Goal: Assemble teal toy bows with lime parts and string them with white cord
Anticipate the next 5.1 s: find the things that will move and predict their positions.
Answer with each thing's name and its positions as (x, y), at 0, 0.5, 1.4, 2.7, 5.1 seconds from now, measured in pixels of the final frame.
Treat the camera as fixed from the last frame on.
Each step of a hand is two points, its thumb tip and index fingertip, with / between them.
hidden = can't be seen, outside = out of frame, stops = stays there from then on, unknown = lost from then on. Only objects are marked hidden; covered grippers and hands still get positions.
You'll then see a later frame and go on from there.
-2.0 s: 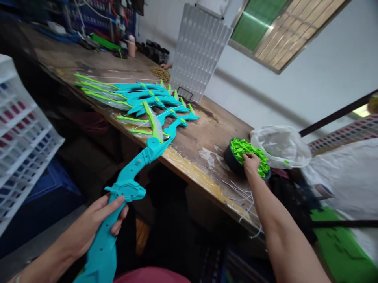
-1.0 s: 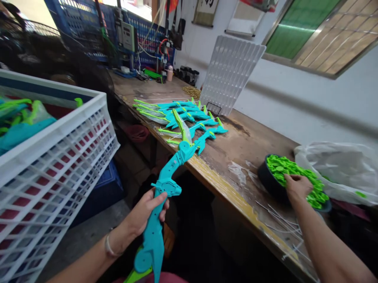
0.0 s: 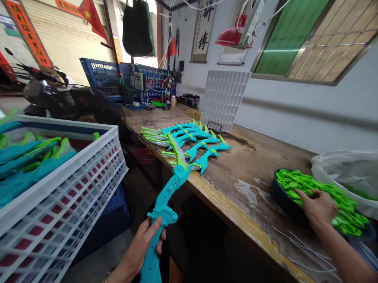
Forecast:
teal toy bow with lime tips: (162, 215) (150, 209) (170, 219) (175, 224) (160, 199)
small lime plastic cap: hidden hidden (177, 222) (181, 228) hidden
left hand: (163, 216)/(163, 230) (152, 210)/(155, 222) (172, 222)/(173, 224) (178, 229)/(177, 232) (164, 200)/(178, 198)
right hand: (296, 188)/(307, 192) (300, 185)/(301, 183) (180, 226)/(181, 222) (179, 230)/(181, 223) (293, 190)/(293, 197)

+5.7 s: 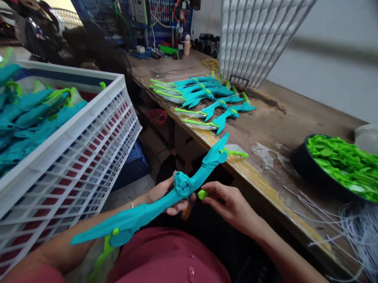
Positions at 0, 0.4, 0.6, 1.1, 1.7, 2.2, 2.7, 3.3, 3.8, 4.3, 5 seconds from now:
teal toy bow with lime tips: (182, 186) (183, 200) (183, 201) (182, 204) (187, 214) (185, 216) (180, 212) (186, 213) (179, 208) (173, 187) (201, 188)
small lime plastic cap: hidden hidden hidden hidden hidden hidden hidden hidden hidden (170, 186) (200, 185)
small lime plastic cap: (202, 194) (194, 203) (188, 208) (186, 205) (191, 215) (186, 217) (186, 218) (187, 220) hidden hidden hidden
white cord: hidden hidden hidden hidden hidden hidden hidden hidden hidden (297, 196) (237, 196)
left hand: (179, 170)/(195, 197) (181, 180)/(197, 213) (183, 183)/(198, 219) (186, 186)/(197, 226) (184, 195)/(202, 237) (196, 229)/(186, 235) (191, 227)/(183, 226) (189, 223)/(186, 215) (185, 214)/(186, 209) (176, 201)/(173, 190) (198, 199)/(208, 198)
right hand: (204, 198)/(199, 193) (196, 203)/(191, 203) (192, 205)/(187, 208) (187, 202)/(186, 205) (190, 213)/(185, 202) (181, 220)/(183, 208) (182, 220)/(186, 211) (189, 218)/(188, 213) (187, 214)/(184, 205) (301, 201)/(295, 196) (196, 223)/(193, 224)

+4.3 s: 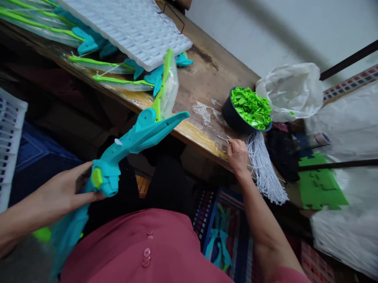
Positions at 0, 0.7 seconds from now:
teal toy bow with lime tips: (105, 177) (140, 165)
small lime plastic cap: (97, 178) (138, 162)
white cord: (226, 141) (182, 157)
left hand: (111, 191)/(109, 180) (138, 178)/(153, 172)
right hand: (228, 143)/(225, 141) (144, 201)/(142, 203)

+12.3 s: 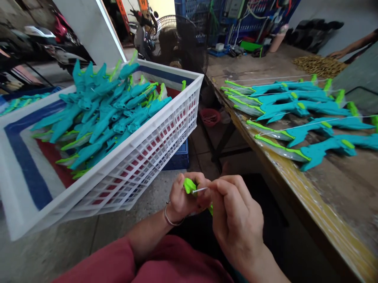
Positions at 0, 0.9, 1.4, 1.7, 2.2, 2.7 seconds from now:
teal toy bow with lime tips: hidden (228, 270) (226, 252) (224, 244) (222, 232) (225, 232)
white cord: (200, 190) (194, 187) (196, 180) (206, 188) (230, 208) (227, 202)
left hand: (182, 171)/(199, 197) (186, 170)/(200, 192) (195, 168)/(204, 181) unknown
right hand: (217, 191)/(207, 191) (207, 189)/(199, 187) (202, 187)/(196, 173) (218, 191)/(206, 186) (247, 164)/(240, 167) (229, 181)/(224, 184)

